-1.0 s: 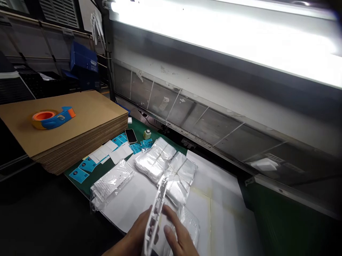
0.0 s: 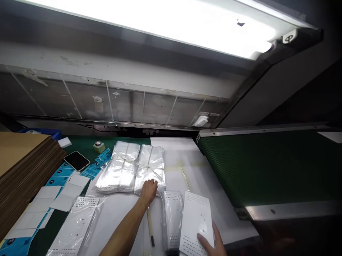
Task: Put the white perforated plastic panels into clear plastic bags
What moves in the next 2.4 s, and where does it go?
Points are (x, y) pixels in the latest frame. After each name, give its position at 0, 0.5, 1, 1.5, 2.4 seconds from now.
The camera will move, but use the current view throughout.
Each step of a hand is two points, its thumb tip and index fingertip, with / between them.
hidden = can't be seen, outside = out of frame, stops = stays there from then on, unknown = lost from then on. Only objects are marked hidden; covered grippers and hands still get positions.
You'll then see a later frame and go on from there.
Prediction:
white perforated plastic panel: (185, 220) (191, 225) (188, 221) (151, 194) (156, 237)
clear plastic bag: hidden (149, 179) (152, 180) (150, 209) (152, 202)
left hand: (158, 188)/(156, 184) (158, 189)/(156, 188) (156, 180)/(155, 183) (149, 197)/(150, 196) (137, 190)/(143, 186)

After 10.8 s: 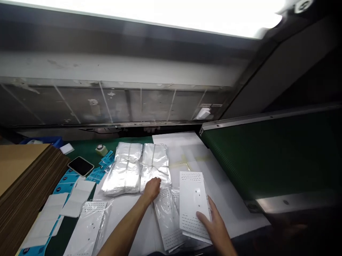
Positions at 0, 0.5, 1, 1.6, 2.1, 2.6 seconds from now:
pair of white perforated panels: (193, 205) (199, 216) (195, 216) (180, 201) (172, 202) (156, 187)
clear plastic bag: hidden hidden (158, 175) (157, 177) (156, 179) (157, 206)
left hand: (162, 184)/(160, 183) (162, 184)/(160, 181) (163, 186)/(161, 186) (159, 179)/(158, 180) (147, 168)/(148, 168) (150, 196)/(152, 194)
right hand: (199, 209)/(206, 196) (207, 221)/(211, 207) (203, 221)/(207, 206) (188, 204)/(191, 192) (180, 205)/(183, 190) (160, 203)/(157, 204)

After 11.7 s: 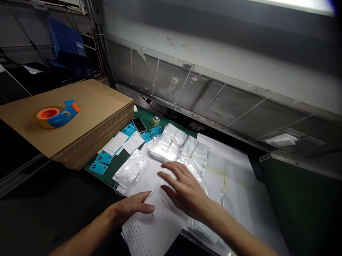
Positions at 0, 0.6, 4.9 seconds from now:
pair of white perforated panels: (155, 223) (185, 209) (234, 212)
left hand: (154, 209)/(164, 199) (179, 195)/(184, 192) (241, 252)/(226, 227)
right hand: (172, 189)/(165, 181) (199, 210)/(188, 207) (247, 222)/(232, 207)

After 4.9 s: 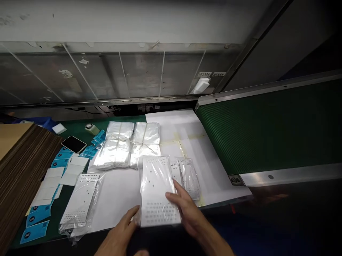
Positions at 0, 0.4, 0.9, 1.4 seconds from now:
pair of white perforated panels: (158, 191) (200, 182) (195, 180) (204, 179)
clear plastic bag: (157, 193) (199, 182) (195, 180) (203, 179)
left hand: (149, 244)/(149, 214) (202, 195)/(198, 193) unknown
right hand: (168, 193)/(167, 178) (208, 175)/(201, 176) (201, 173)/(197, 174) (208, 176)/(202, 172)

